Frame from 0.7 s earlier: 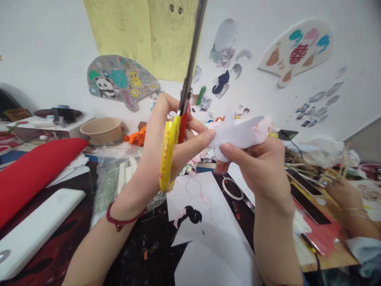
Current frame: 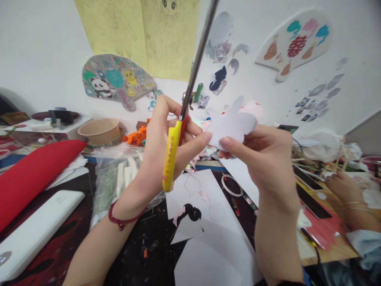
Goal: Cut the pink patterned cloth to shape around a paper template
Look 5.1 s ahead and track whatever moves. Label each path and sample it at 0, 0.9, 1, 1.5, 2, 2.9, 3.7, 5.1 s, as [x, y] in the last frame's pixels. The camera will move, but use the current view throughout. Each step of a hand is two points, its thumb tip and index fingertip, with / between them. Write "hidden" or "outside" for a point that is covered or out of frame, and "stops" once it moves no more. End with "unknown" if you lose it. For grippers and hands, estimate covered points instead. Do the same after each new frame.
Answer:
scissors with yellow and red handles: [185, 107] [194, 111] [191, 110] [188, 113] [195, 115] [220, 148] [199, 125] hidden
pink patterned cloth: [250, 113] [210, 132] [208, 132] [211, 129] [210, 131] hidden [224, 147] [242, 141]
white paper template: [231, 126] [230, 128] [228, 129] [232, 134] [230, 137] hidden [217, 146] [231, 139]
left hand: [221, 132]/[188, 119] [225, 139]/[192, 125] [222, 138]/[191, 124] [218, 135]/[196, 123] [224, 136]/[194, 126] [208, 158]/[201, 147] [208, 145]/[191, 129] unknown
right hand: [220, 140]/[224, 141] [216, 143]/[220, 146] [215, 144]/[219, 145] [214, 149]/[220, 153] [213, 153]/[218, 151] [206, 166]/[198, 151] [212, 144]/[220, 138] [245, 120]/[248, 119]

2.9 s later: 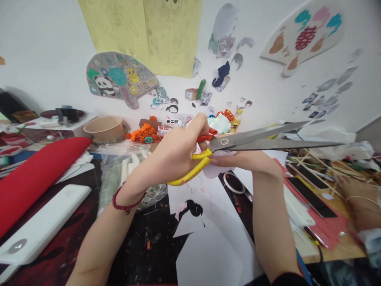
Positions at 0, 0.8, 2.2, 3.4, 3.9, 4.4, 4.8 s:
scissors with yellow and red handles: [221, 144] [201, 121] hidden [228, 134] [229, 134] [231, 135] [232, 137]
pink patterned cloth: hidden [225, 143] [243, 136] [263, 150] [259, 151] [255, 151] [253, 151]
white paper template: hidden [218, 142] [232, 135] [258, 143] [253, 146] [250, 148] [247, 148]
left hand: [209, 154]/[202, 143] [209, 141]/[192, 125] unknown
right hand: [207, 162]/[200, 147] [214, 141]/[222, 134] [247, 116]/[250, 114] [275, 119]/[284, 119] [269, 121]/[273, 118] [265, 119]/[262, 121] [269, 118]/[260, 118]

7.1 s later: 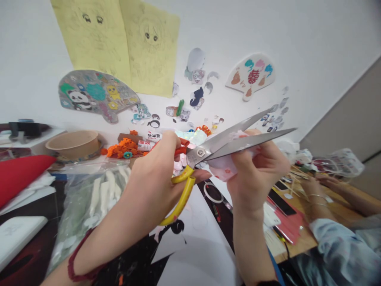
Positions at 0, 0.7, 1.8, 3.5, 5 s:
pink patterned cloth: [226, 164] [226, 165] [227, 166] [243, 160] [227, 161]
white paper template: [221, 162] [221, 163] [223, 163] [234, 150] [223, 148]
right hand: [231, 142]/[237, 137] [231, 143]/[236, 138] [232, 143]/[237, 139] [244, 138]/[248, 139] [237, 141]/[235, 149]

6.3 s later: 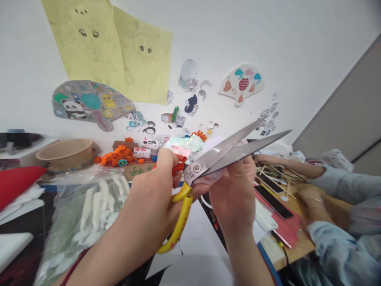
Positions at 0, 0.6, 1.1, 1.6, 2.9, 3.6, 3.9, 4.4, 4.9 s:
scissors with yellow and red handles: [196, 169] [196, 170] [195, 170] [168, 145] hidden [188, 164] stops
pink patterned cloth: [219, 168] [227, 169] [233, 171] [216, 179] [207, 169] [226, 167] [222, 169] stops
white paper template: [214, 149] [220, 154] [228, 165] [207, 173] [200, 160] [222, 162] [217, 165] stops
left hand: [194, 180]/[175, 174] [197, 179]/[175, 176] [193, 180]/[172, 175] [181, 157]/[162, 156] unknown
right hand: [229, 150]/[226, 156] [234, 151]/[236, 153] [239, 148]/[244, 151] [210, 155]/[209, 161] [207, 150]/[211, 151] [231, 148]/[235, 150] [225, 150]/[228, 157] [226, 151]/[229, 155] [227, 152]/[229, 154]

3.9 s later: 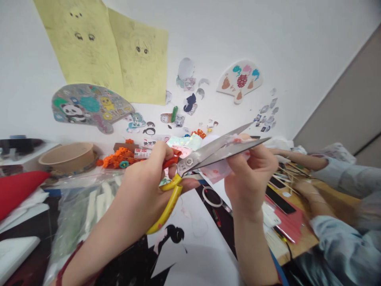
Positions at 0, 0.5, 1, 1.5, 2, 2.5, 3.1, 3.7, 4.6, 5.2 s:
scissors with yellow and red handles: [188, 164] [188, 164] [188, 165] [190, 166] [190, 167] [190, 168] [189, 169] [188, 171] [189, 176] [182, 163]
pink patterned cloth: [221, 167] [220, 168] [222, 168] [223, 170] [223, 170] [227, 171] [233, 171] [237, 174] [246, 183] [236, 189]
white paper template: [217, 164] [217, 165] [217, 166] [218, 167] [219, 168] [222, 169] [228, 170] [231, 174] [236, 182] [224, 183]
left hand: [190, 174]/[172, 164] [190, 173]/[172, 167] [191, 175]/[171, 167] [191, 175]/[174, 170] [191, 177]/[173, 173] [187, 180]/[169, 174] [186, 181]/[165, 175] [186, 183]/[165, 177] [185, 189]/[163, 181] unknown
right hand: [224, 148]/[228, 155] [225, 150]/[228, 153] [226, 150]/[228, 152] [230, 151]/[231, 153] [231, 152]/[231, 155] [235, 153]/[236, 154] [236, 154]/[239, 154] [237, 160]/[243, 161] [234, 167]/[242, 162] [219, 175]/[226, 172]

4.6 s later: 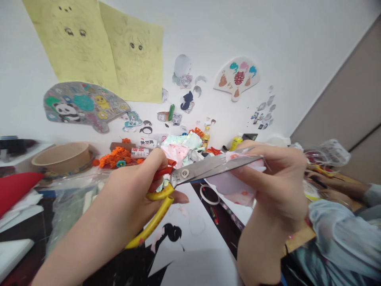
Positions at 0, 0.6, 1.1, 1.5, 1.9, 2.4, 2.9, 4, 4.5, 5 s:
scissors with yellow and red handles: [183, 175] [176, 162] [168, 150] [165, 151] [162, 150] [169, 150] [163, 146] [162, 149] [148, 142] [155, 145]
pink patterned cloth: [239, 181] [229, 187] [198, 190] [194, 189] [195, 190] [194, 189] [182, 172] [189, 172] [178, 171] [186, 175]
white paper template: [230, 180] [217, 181] [191, 186] [188, 186] [188, 186] [187, 185] [179, 166] [184, 166] [170, 162] [180, 164]
right hand: [227, 165]/[235, 160] [212, 173]/[219, 171] [184, 182]/[195, 185] [185, 178]/[188, 174] [185, 178]/[190, 175] [184, 178]/[187, 173] [179, 165]/[186, 168] [176, 159]/[179, 161] [188, 143]/[178, 139] [172, 166]/[174, 152]

